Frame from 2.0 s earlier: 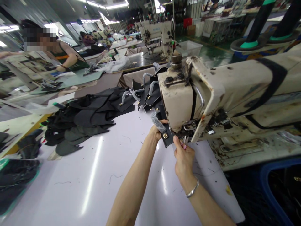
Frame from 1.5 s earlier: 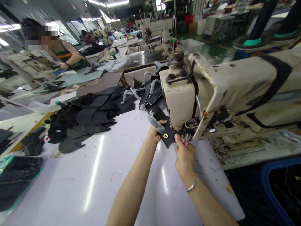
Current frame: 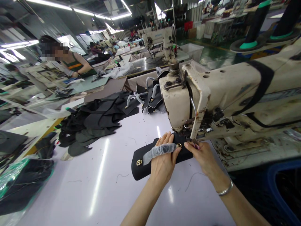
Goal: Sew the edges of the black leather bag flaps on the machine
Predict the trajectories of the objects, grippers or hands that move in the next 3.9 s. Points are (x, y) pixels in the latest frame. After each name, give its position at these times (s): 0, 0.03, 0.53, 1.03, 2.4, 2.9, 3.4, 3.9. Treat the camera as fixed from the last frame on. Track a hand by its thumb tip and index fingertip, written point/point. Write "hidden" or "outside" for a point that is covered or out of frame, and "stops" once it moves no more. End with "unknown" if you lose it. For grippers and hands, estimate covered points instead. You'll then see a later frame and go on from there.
black leather bag flap with wrapped handle: (159, 155) (159, 155) (158, 152) (157, 148) (161, 143) (159, 143) (156, 152) (183, 174)
pink thread snips: (195, 145) (195, 145) (196, 143) (195, 148) (195, 144) (189, 142) (188, 142) (194, 143)
left hand: (179, 149)/(177, 135) (179, 148)/(177, 135) (178, 141)/(177, 132) (179, 139)/(176, 136) (179, 138)/(176, 135) (180, 135)/(178, 139) (180, 134)/(180, 136) (179, 137)/(176, 138)
right hand: (184, 143)/(193, 152) (184, 143)/(193, 152) (183, 141)/(194, 147) (185, 145)/(196, 155) (182, 137)/(182, 148) (179, 135)/(181, 148) (179, 135)/(178, 145) (181, 137)/(185, 147)

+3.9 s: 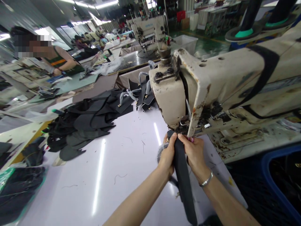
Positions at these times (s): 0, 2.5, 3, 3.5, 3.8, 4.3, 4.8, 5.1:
black leather bag flap with wrapped handle: (182, 171) hidden hidden (154, 135) stops
black leather bag flap with wrapped handle: hidden hidden outside outside outside (189, 175) (162, 144) (163, 133)
pink thread snips: (191, 139) hidden hidden hidden outside (212, 207) (195, 151) (194, 142)

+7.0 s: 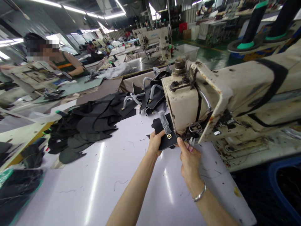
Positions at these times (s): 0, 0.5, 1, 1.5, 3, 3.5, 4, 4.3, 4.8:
black leather bag flap with wrapped handle: (149, 136) (149, 136) (149, 136) (149, 136) (163, 140) (153, 135) (151, 134) (141, 68) (155, 100)
black leather bag flap with wrapped handle: (165, 131) (163, 132) (159, 140) (165, 159) (168, 156) stops
pink thread snips: (191, 146) (190, 144) (192, 144) (196, 151) (182, 155) (176, 152) (171, 149) (188, 155) (203, 152)
left hand: (169, 130)/(166, 129) (167, 131)/(164, 130) (165, 140)/(163, 138) (177, 159)/(174, 164) (166, 135)/(169, 132) (155, 134)/(157, 132) (150, 128)/(152, 129) (150, 101)/(151, 86) (197, 175)/(201, 174)
right hand: (178, 138)/(180, 148) (178, 137)/(180, 147) (180, 138)/(185, 151) (185, 144)/(191, 157) (179, 148)/(170, 149) unknown

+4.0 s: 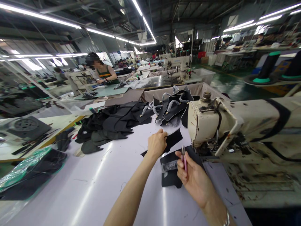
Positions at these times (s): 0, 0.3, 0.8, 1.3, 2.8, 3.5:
black leather bag flap with wrapped handle: (167, 142) (172, 90) (181, 118) stops
pink thread snips: (184, 159) (200, 169) (214, 171) (216, 172) hidden (215, 177)
left hand: (165, 136)/(167, 139) (171, 114)/(175, 102) (206, 194)/(210, 196) (197, 174)/(200, 188) (197, 173)/(199, 185) (184, 176)/(183, 163)
right hand: (185, 152)/(177, 154) (195, 165)/(188, 169) (204, 165)/(211, 180) (202, 171)/(202, 176) unknown

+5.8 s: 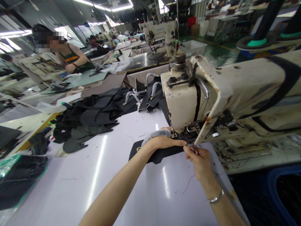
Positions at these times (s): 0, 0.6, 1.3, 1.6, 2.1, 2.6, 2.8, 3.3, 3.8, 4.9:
black leather bag flap with wrapped handle: (157, 151) (161, 144) (159, 143) (159, 144) (155, 154) (180, 176) (190, 178) (192, 172) (194, 171) (188, 174)
pink thread snips: (194, 151) (192, 145) (190, 145) (187, 145) (189, 144) (194, 147) (198, 147) (200, 145) (196, 148) (203, 153)
left hand: (184, 145)/(185, 134) (182, 141)/(183, 138) (180, 139)/(180, 136) (180, 139)/(179, 137) (180, 136)/(179, 136) (179, 138)/(177, 137) (179, 139)/(177, 139) (179, 136)/(175, 134) (185, 148)/(185, 144) (188, 163)/(187, 157)
right hand: (184, 147)/(187, 158) (182, 139)/(184, 151) (179, 139)/(180, 151) (178, 137)/(182, 151) (177, 137)/(177, 147) (181, 139)/(184, 152) (182, 145)/(184, 149) (183, 145)/(185, 144) (182, 153)/(183, 154) (185, 158)/(185, 155)

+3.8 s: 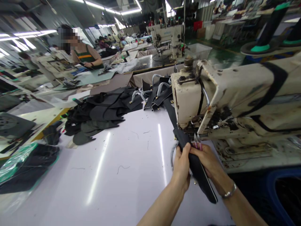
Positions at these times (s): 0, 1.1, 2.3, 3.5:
black leather bag flap with wrapped handle: (195, 164) (190, 167) (192, 167) (187, 152)
pink thread snips: (198, 144) (204, 149) (209, 150) (205, 138)
left hand: (188, 143)/(188, 140) (190, 157)/(189, 153) (183, 140)/(186, 139) unknown
right hand: (185, 148)/(185, 150) (187, 153)/(187, 151) (193, 149)/(197, 159) (189, 136)/(190, 144)

